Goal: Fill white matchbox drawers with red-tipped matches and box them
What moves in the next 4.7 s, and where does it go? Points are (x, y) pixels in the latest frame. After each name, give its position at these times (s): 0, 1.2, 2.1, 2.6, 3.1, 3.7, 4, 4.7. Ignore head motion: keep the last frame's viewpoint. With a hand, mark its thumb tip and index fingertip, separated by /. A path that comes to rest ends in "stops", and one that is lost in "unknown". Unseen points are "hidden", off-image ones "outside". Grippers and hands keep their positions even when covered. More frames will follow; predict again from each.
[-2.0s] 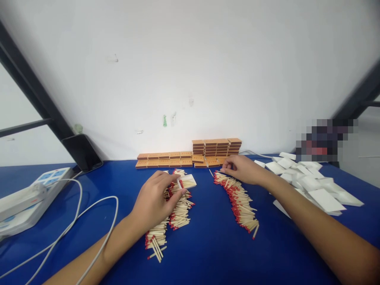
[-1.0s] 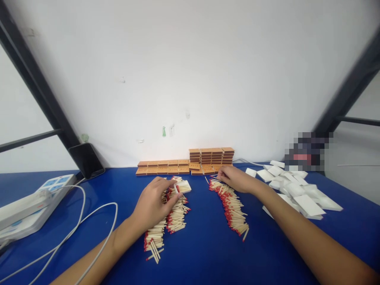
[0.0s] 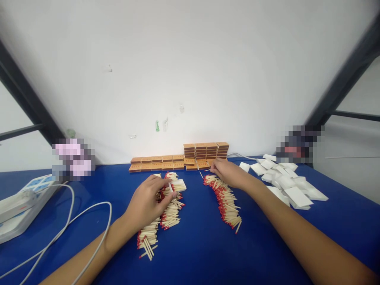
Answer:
red-tipped match: (208, 171) hidden (209, 172) (182, 188) hidden hidden hidden hidden
left hand: (175, 192)/(173, 182) (175, 192)/(174, 182) (176, 193)/(174, 182) (179, 196)/(177, 184) (180, 198)/(180, 184) (178, 195)/(176, 182) stops
right hand: (214, 169)/(214, 173) (218, 176)/(217, 178) (216, 172)/(217, 176) (189, 186)/(190, 190) (191, 183)/(192, 186) (215, 171)/(214, 173) (209, 170)/(206, 171) (208, 172)/(209, 175)

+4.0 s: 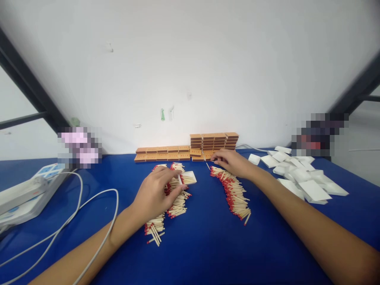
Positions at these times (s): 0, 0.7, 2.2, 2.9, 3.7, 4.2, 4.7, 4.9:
red-tipped match: (208, 166) (210, 166) (189, 175) hidden hidden hidden hidden hidden
red-tipped match: hidden hidden hidden hidden (217, 166) (190, 174) hidden hidden
right hand: (216, 161)/(212, 162) (215, 163)/(215, 166) (195, 172)/(195, 175) (222, 167)/(222, 170) (221, 165)/(223, 169) (197, 172)/(198, 176) (218, 160)/(219, 164) (222, 167)/(222, 169)

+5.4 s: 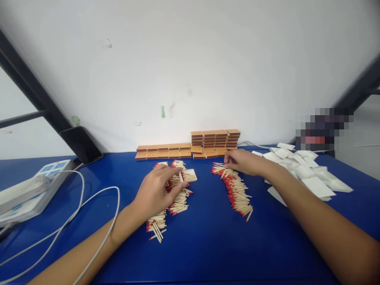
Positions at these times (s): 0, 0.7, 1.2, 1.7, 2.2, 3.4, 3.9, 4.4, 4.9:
red-tipped match: hidden (219, 165) (221, 165) (193, 175) hidden hidden hidden hidden hidden
red-tipped match: hidden hidden (212, 160) (212, 160) (212, 160) (210, 160) (196, 167) hidden hidden
right hand: (225, 165)/(227, 166) (223, 164)/(225, 166) (223, 164)/(228, 169) (199, 172)/(203, 176) (218, 155)/(220, 159) (212, 161)/(215, 161) (201, 165)/(203, 169) (205, 164)/(207, 168) (222, 166)/(221, 168)

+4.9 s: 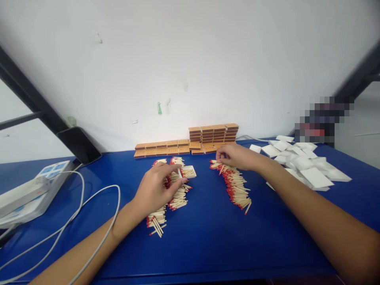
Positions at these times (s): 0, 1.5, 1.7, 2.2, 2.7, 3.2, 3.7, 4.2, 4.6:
small bunch of red-tipped matches: hidden (217, 158) (210, 155) (189, 169) hidden hidden hidden hidden hidden
small bunch of red-tipped matches: hidden hidden hidden hidden (215, 160) (216, 158) (189, 167) hidden hidden
right hand: (221, 161)/(220, 163) (219, 156)/(223, 160) (212, 152)/(214, 156) (192, 167)/(193, 172) (220, 156)/(222, 160) (220, 158)/(223, 161) (196, 166)/(197, 170) (215, 148)/(216, 153) (220, 161)/(221, 163)

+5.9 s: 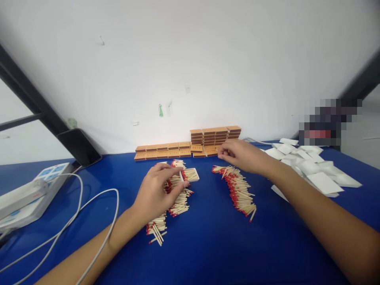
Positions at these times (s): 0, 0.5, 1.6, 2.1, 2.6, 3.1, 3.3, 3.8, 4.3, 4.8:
small bunch of red-tipped matches: (218, 168) (217, 165) (203, 180) (204, 181) (203, 179) (191, 178) (190, 177) hidden hidden hidden
red-tipped match: hidden hidden hidden hidden hidden hidden hidden (188, 170) (189, 174) (202, 180)
left hand: (187, 182)/(185, 170) (187, 183)/(185, 170) (185, 180)/(182, 168) (186, 181)/(182, 168) (186, 182)/(183, 169) (188, 187)/(187, 171) (188, 185)/(186, 172) (188, 184)/(186, 172) (187, 184)/(185, 171) (182, 176)/(179, 165)
right hand: (219, 156)/(221, 159) (221, 164)/(224, 167) (207, 177)/(209, 179) (212, 179)/(213, 181) (209, 175)/(212, 178) (196, 176)/(197, 179) (197, 174)/(198, 178) (194, 172)/(197, 175) (194, 175)/(196, 179) (207, 180)/(209, 180)

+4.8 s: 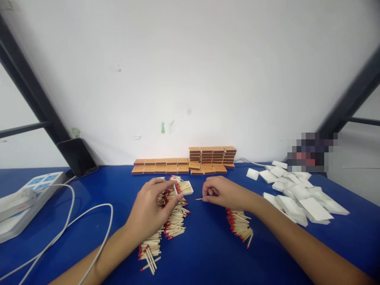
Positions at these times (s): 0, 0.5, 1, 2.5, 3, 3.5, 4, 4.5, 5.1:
white matchbox drawer: (184, 188) (184, 191) (185, 192) (189, 196) stops
red-tipped match: (199, 199) (204, 200) (204, 200) (191, 190) hidden hidden hidden hidden hidden
left hand: (180, 194)/(178, 182) (181, 196)/(179, 184) (182, 197)/(179, 185) (185, 203)/(184, 189) stops
right hand: (204, 199)/(206, 199) (228, 189)/(227, 191) (230, 193)/(230, 194) (199, 189)/(200, 193) (211, 175)/(213, 179) (219, 184)/(218, 186) (221, 182)/(221, 185) (219, 183)/(220, 185) (214, 186)/(218, 188)

